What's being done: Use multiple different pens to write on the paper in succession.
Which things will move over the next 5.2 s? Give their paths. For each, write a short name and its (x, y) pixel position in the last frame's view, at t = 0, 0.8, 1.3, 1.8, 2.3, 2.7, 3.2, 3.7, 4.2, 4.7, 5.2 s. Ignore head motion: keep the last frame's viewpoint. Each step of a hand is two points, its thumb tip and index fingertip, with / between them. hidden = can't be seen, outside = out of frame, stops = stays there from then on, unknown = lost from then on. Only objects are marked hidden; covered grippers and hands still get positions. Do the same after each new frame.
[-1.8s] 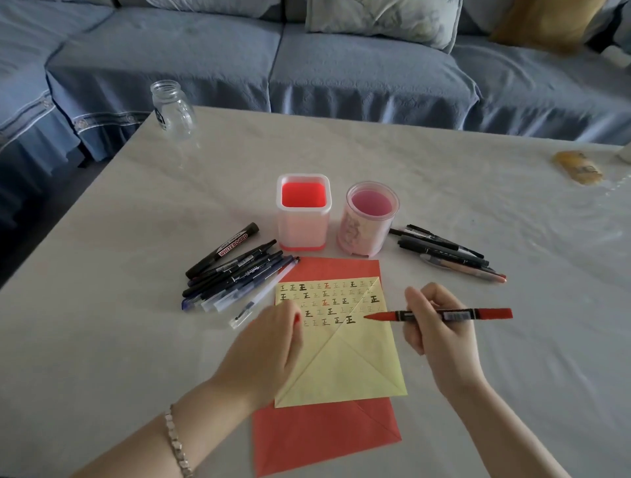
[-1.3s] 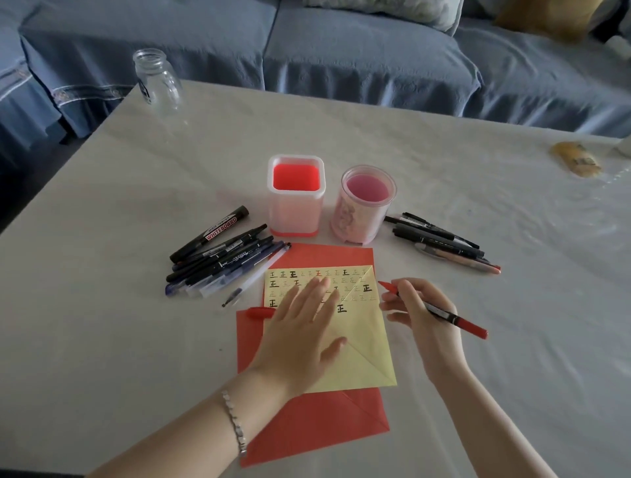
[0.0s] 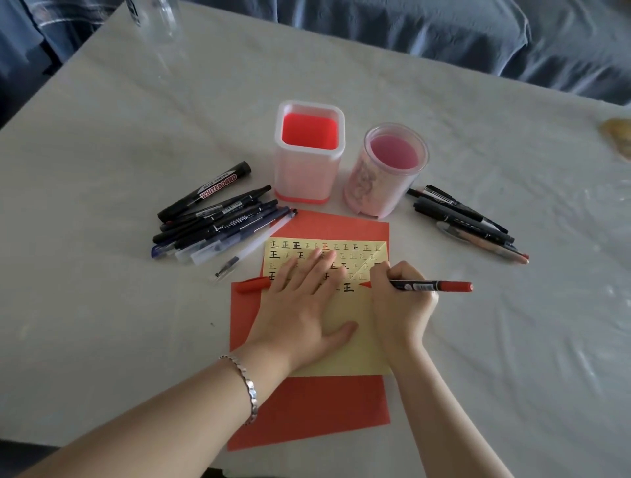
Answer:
red and black marker: (418, 286) (421, 285) (422, 285) (426, 286) (454, 316) (466, 332) (471, 344) (466, 360) (499, 347) (307, 263) (238, 225)
red marker cap: (253, 285) (253, 285) (253, 285) (253, 285) (253, 285) (275, 291) (318, 302) (362, 330) (405, 355) hidden hidden
peach pen: (482, 242) (482, 242) (482, 242) (482, 242) (482, 242) (482, 242) (482, 242) (482, 242) (482, 242) (482, 242) (512, 263)
left hand: (357, 319)/(342, 273) (356, 318)/(342, 273) (357, 317)/(343, 270) (356, 316)/(343, 269) (351, 311)/(338, 263) (253, 310)/(256, 295) (334, 307)/(332, 297) (369, 331)/(374, 320) (406, 329)/(395, 348) (303, 262)/(296, 274) (211, 249)/(216, 235)
right hand: (382, 263)/(386, 292) (384, 268)/(392, 293) (381, 270)/(391, 294) (389, 272)/(399, 294) (400, 277)/(403, 295) (398, 296)/(412, 321) (468, 282)/(392, 296) (432, 301)/(416, 340) (439, 305)/(450, 337) (439, 233)/(432, 234) (444, 225)/(448, 216)

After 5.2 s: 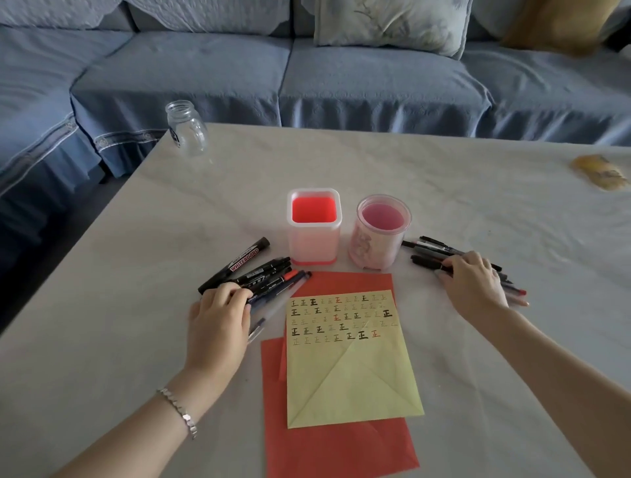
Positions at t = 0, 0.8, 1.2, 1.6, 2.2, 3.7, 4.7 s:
peach pen: (509, 297) (435, 325) (415, 358) (379, 298) (411, 349) (436, 323) (430, 328)
clear pen cap with clip: hidden (392, 321) (371, 355) (348, 318) hidden (273, 342) (273, 342)
left hand: (241, 314)/(245, 301) (382, 327)/(378, 292) (388, 360)/(375, 351) (342, 324)/(338, 324) (394, 349)/(403, 368) (371, 378)/(379, 345) (373, 375)/(379, 344)
right hand: (440, 270)/(444, 261) (387, 334)/(383, 313) (362, 365)/(403, 349) (392, 331)/(409, 317) (376, 325)/(396, 359) (402, 301)/(409, 326) (401, 308)/(409, 334)

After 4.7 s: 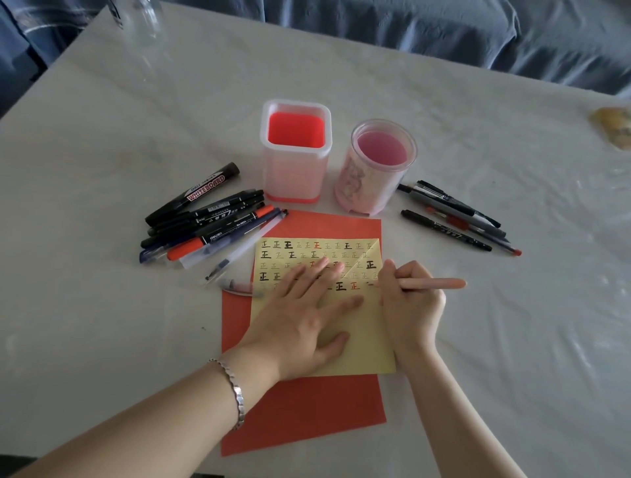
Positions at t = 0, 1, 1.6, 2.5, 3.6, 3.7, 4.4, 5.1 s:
peach pen: (418, 284) (420, 284) (419, 283) (429, 286) (387, 317) (396, 314) (400, 328) (407, 301)
clear pen cap with clip: (238, 288) (238, 288) (238, 288) (238, 288) (264, 295) (275, 290) (335, 328) hidden
left hand: (348, 330)/(358, 296) (346, 328)/(357, 296) (346, 328)/(356, 297) (345, 328)/(357, 298) (254, 300)/(253, 299) (266, 294)/(271, 283) (336, 329)/(345, 331) (390, 305)/(370, 320)
right hand: (388, 261)/(393, 288) (390, 265)/(398, 293) (388, 263)/(393, 291) (398, 263)/(399, 289) (364, 289)/(336, 299) (383, 280)/(347, 298) (402, 299)/(402, 330) (396, 275)/(424, 312)

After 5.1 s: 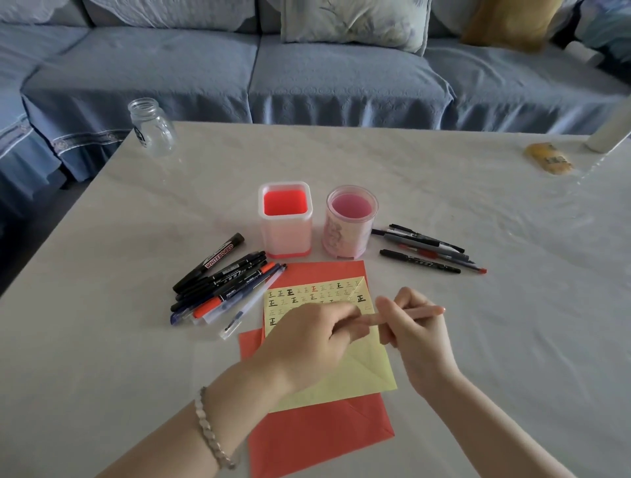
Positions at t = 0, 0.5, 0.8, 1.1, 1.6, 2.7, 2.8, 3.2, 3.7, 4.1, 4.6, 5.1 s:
peach pen: (385, 317) (290, 294) (239, 272) (236, 277) stops
slim black marker: (420, 261) (414, 261) (391, 281) (353, 302) (347, 290) (428, 313) (430, 310) (427, 297) (416, 303) stops
black marker cap: (392, 254) (393, 255) (370, 273) (328, 298) (321, 311) (257, 320) stops
left hand: (370, 321)/(358, 336) (277, 299)/(280, 299) (223, 293)/(222, 286) (290, 305)/(285, 277) (329, 310)/(332, 326) (280, 327)/(286, 307) (323, 330)/(319, 303) (368, 336)/(359, 289) stops
right hand: (374, 300)/(396, 323) (423, 270)/(409, 251) (392, 280)/(381, 271) (352, 297)/(337, 287) (334, 301)/(351, 313) (407, 296)/(387, 299) (409, 295)/(390, 295) (390, 278)/(398, 305) (389, 289)/(399, 312) (387, 290)/(397, 313) stops

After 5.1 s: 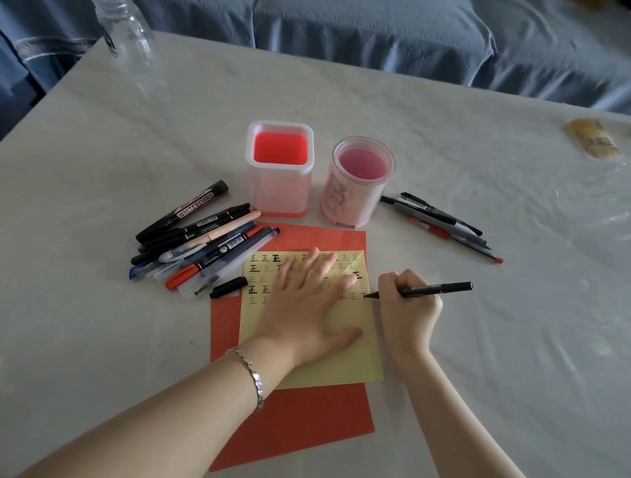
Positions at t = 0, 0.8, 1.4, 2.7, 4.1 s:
slim black marker: (419, 291) (421, 291) (442, 299) (426, 330) (250, 235)
black marker cap: (229, 288) (229, 288) (229, 288) (288, 300) hidden
gray pen: (442, 226) (442, 226) (442, 226) (442, 226) (430, 218)
left hand: (362, 324)/(358, 268) (362, 324)/(357, 269) (360, 324)/(356, 269) (302, 296)/(314, 287) (233, 252)/(231, 252)
right hand: (388, 276)/(400, 302) (388, 280)/(400, 301) (410, 275)/(412, 302) (410, 277)/(358, 300) (439, 228)/(431, 212)

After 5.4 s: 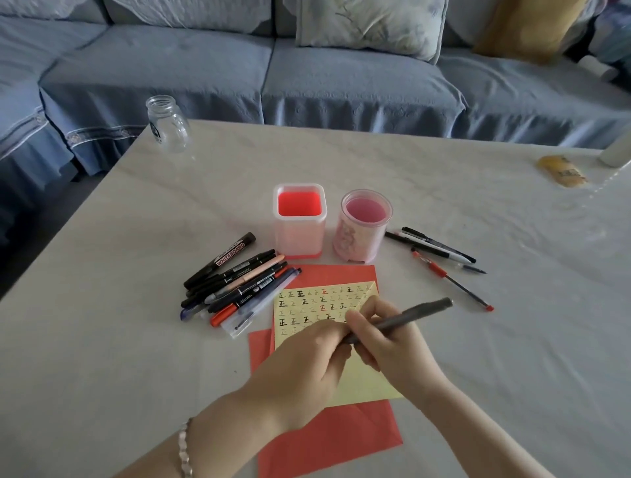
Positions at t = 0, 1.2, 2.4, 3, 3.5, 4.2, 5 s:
gray pen: (396, 320) (385, 372) (368, 327) (363, 326) stops
gray pen cap: (347, 339) hidden (261, 334) stops
yellow paper envelope: (332, 341) (360, 340) (367, 335) stops
left hand: (353, 338)/(363, 344) (256, 372)/(281, 336) (331, 372)/(312, 325) stops
right hand: (346, 307)/(363, 331) (351, 382)/(364, 345) (334, 310)/(344, 333) (333, 313)/(342, 336) (336, 313)/(344, 335) (336, 317)/(345, 338) (331, 318)/(341, 338)

